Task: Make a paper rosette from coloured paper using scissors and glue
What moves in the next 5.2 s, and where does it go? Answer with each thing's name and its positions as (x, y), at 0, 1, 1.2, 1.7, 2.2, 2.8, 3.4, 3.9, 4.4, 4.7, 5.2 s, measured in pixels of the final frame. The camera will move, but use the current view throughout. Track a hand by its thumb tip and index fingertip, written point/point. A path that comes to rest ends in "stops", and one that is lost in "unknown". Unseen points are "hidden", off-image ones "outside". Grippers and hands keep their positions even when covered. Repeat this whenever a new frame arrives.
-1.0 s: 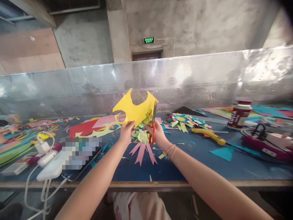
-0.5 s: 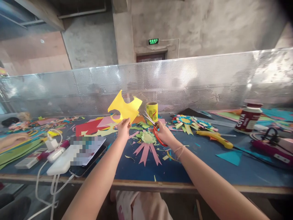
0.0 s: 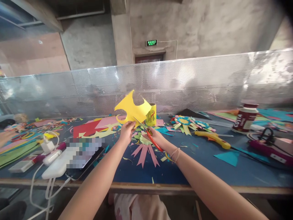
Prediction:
yellow paper sheet with curved cutouts: (135, 111) (137, 111) (137, 111) (137, 112) (136, 118) (139, 114) (139, 116) stops
left hand: (137, 122)/(133, 124) (137, 122)/(135, 124) (137, 122)/(134, 124) (137, 121)/(134, 124) (140, 124)/(137, 125) (141, 125)/(138, 123) (131, 119)/(129, 120) (132, 119)/(129, 123) (134, 120)/(130, 123) (133, 121)/(132, 122) (135, 121)/(132, 120)

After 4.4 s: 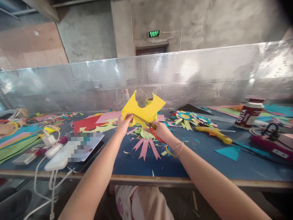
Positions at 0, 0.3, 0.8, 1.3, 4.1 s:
yellow paper sheet with curved cutouts: (143, 112) (143, 111) (142, 111) (147, 114) (147, 117)

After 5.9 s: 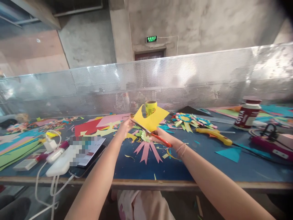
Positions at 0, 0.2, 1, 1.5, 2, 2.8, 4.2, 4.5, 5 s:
yellow paper sheet with curved cutouts: (149, 121) (148, 121) (126, 112) (134, 113) (134, 112) (133, 112) (138, 113) (140, 114) (141, 115)
right hand: (147, 140)/(147, 137) (146, 139)/(147, 137) (146, 133)/(150, 131) (145, 134)/(148, 132) (145, 133)/(148, 132) (145, 133)/(153, 136) unknown

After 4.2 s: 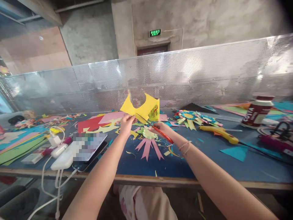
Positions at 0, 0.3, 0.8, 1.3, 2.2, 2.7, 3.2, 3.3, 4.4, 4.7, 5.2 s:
yellow paper sheet with curved cutouts: (140, 110) (142, 111) (143, 112) (142, 113) (142, 113) (139, 113) (142, 113) stops
left hand: (136, 115)/(135, 117) (138, 116)/(136, 117) (138, 117)/(136, 116) (139, 117)/(138, 117) (143, 119)/(141, 121) (141, 117)/(138, 120) (142, 119)/(141, 121) (142, 118)/(141, 120) (140, 118)/(140, 118) (142, 119)/(141, 119) (143, 121)/(142, 121)

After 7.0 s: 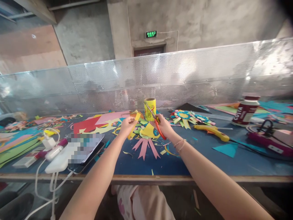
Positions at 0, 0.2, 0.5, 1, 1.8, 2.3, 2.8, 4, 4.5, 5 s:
red-handled scissors: (155, 120) (155, 120) (153, 122) (157, 119) (149, 125) (149, 126) (149, 126) hidden (148, 125) (148, 125)
yellow paper strip: (135, 122) (137, 123) (138, 127) (143, 122) (125, 114) (127, 112) stops
left hand: (139, 122)/(137, 121) (141, 125)/(140, 124) (143, 129)/(144, 129) (141, 122)/(142, 119) (132, 116)/(129, 117) (134, 117)/(132, 117) (134, 116)/(132, 117) (135, 117)/(133, 118) stops
right hand: (149, 122)/(153, 119) (149, 122)/(152, 117) (148, 125)/(149, 120) (149, 122)/(153, 119) (144, 129)/(149, 130) (144, 128)/(149, 132) (143, 128)/(149, 132) unknown

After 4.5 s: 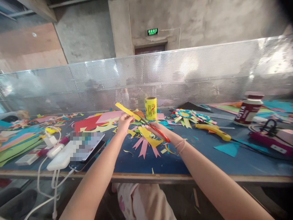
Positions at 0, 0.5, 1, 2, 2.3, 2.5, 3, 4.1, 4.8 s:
red-handled scissors: (149, 124) (149, 124) (149, 125) (158, 119) (170, 130) (170, 134) hidden hidden hidden
yellow paper sheet with curved cutouts: (146, 133) (146, 133) (146, 133) (146, 133) (146, 133) (146, 133) (163, 119) (174, 129) (174, 129)
yellow paper strip: (128, 111) (130, 112) (129, 112) (130, 113) (130, 116) (131, 116) (132, 126) (144, 125) (145, 128)
paper rosette with pink tails: (146, 139) (146, 139) (146, 139) (146, 139) (146, 139) (146, 139) (166, 133) (161, 140) (161, 140)
left hand: (135, 116)/(133, 116) (137, 117)/(135, 117) (136, 116)/(134, 117) (137, 118)/(136, 117) (134, 119)/(133, 118) (135, 122)/(133, 122) (133, 130)/(131, 130) (148, 128)/(145, 128) (147, 135)/(144, 134)
right hand: (145, 126)/(151, 131) (144, 126)/(149, 131) (144, 128)/(151, 132) (152, 121)/(156, 125) (172, 127)/(171, 127) (164, 124)/(165, 121) (173, 116)/(173, 112) (146, 125)/(148, 128) (145, 131)/(148, 133)

